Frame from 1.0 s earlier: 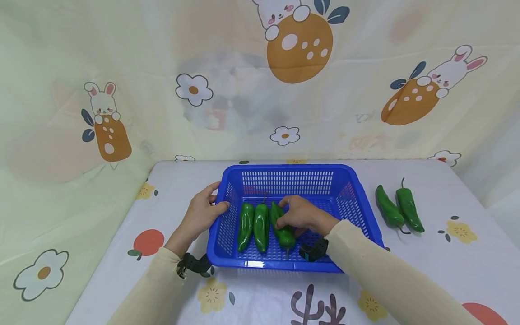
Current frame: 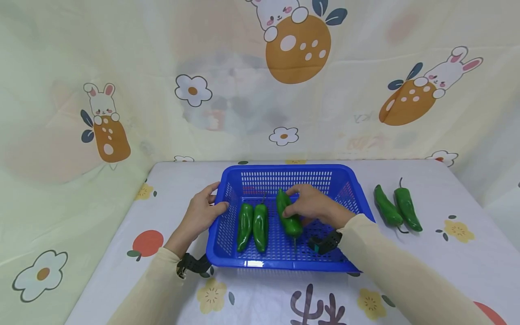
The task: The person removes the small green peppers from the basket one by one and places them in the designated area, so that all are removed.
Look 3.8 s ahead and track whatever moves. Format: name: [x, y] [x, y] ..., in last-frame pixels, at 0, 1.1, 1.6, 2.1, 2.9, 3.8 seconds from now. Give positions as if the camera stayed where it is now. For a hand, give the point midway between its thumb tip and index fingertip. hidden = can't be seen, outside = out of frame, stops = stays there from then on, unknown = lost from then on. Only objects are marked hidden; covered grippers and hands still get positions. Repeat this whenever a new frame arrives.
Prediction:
small green pepper: [289, 216] [307, 209] [323, 201] [343, 196] [376, 192] [413, 192]
right hand: [291, 205] [308, 196] [326, 189] [344, 185] [380, 180] [419, 180]

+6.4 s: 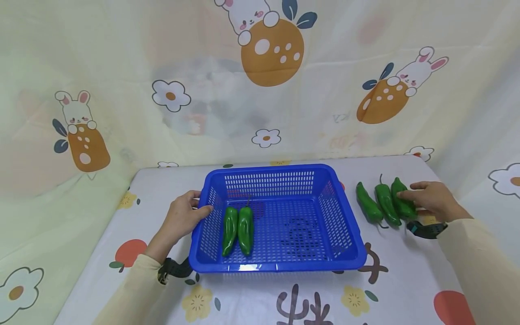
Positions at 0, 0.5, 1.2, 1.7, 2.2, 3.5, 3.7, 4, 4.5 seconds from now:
small green pepper: [245, 230] [245, 230] [245, 230] [245, 230] [245, 230] [246, 232] [251, 234] [254, 233] [255, 227]
right hand: [411, 191] [411, 178] [360, 164] [305, 176] [275, 190] [251, 218] [252, 220] [252, 219] [253, 212]

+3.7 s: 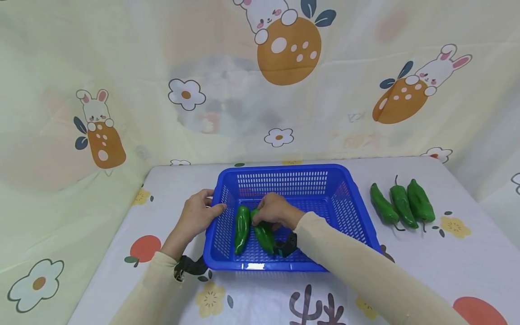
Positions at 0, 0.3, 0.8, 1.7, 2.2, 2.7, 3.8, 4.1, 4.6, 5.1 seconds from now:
small green pepper: [263, 233] [266, 233] [268, 226] [280, 221] [293, 219] [308, 219] [338, 223] [348, 226] [367, 231] [386, 238]
right hand: [264, 219] [264, 218] [266, 211] [278, 203] [290, 199] [305, 198] [333, 198] [343, 200] [360, 203] [379, 207]

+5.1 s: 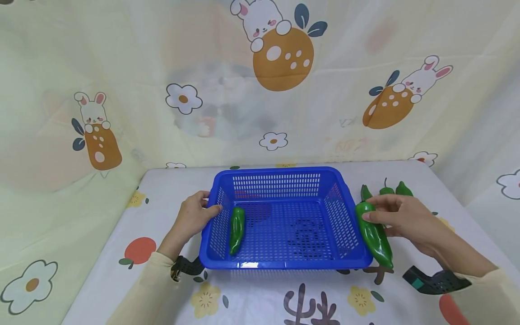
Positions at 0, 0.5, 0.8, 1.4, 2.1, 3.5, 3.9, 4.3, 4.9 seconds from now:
small green pepper: [375, 237] [391, 242] [394, 246] [392, 255] [389, 260] [385, 261] [380, 248] stops
right hand: [369, 208] [385, 216] [390, 219] [389, 228] [386, 234] [389, 233] [400, 226] [396, 211] [344, 186]

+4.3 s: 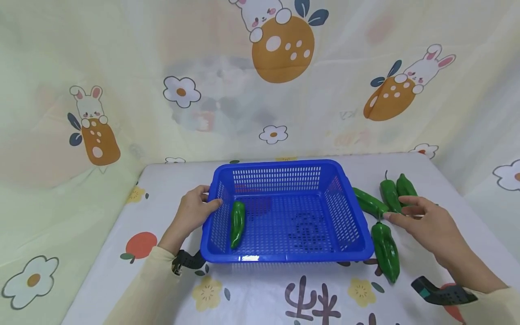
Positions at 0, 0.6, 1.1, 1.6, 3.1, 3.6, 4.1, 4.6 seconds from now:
right hand: [397, 204] [345, 180] [297, 182] [270, 188] [245, 206] [243, 210] [241, 209] [245, 203]

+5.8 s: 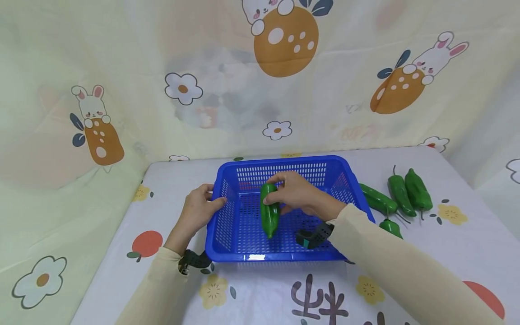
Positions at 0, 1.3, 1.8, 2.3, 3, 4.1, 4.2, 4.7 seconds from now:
small green pepper: [270, 210] [306, 207] [326, 206] [342, 208] [370, 212] [403, 225] [404, 227] [411, 234]
right hand: [274, 193] [309, 187] [329, 187] [344, 187] [372, 190] [405, 203] [406, 205] [412, 212]

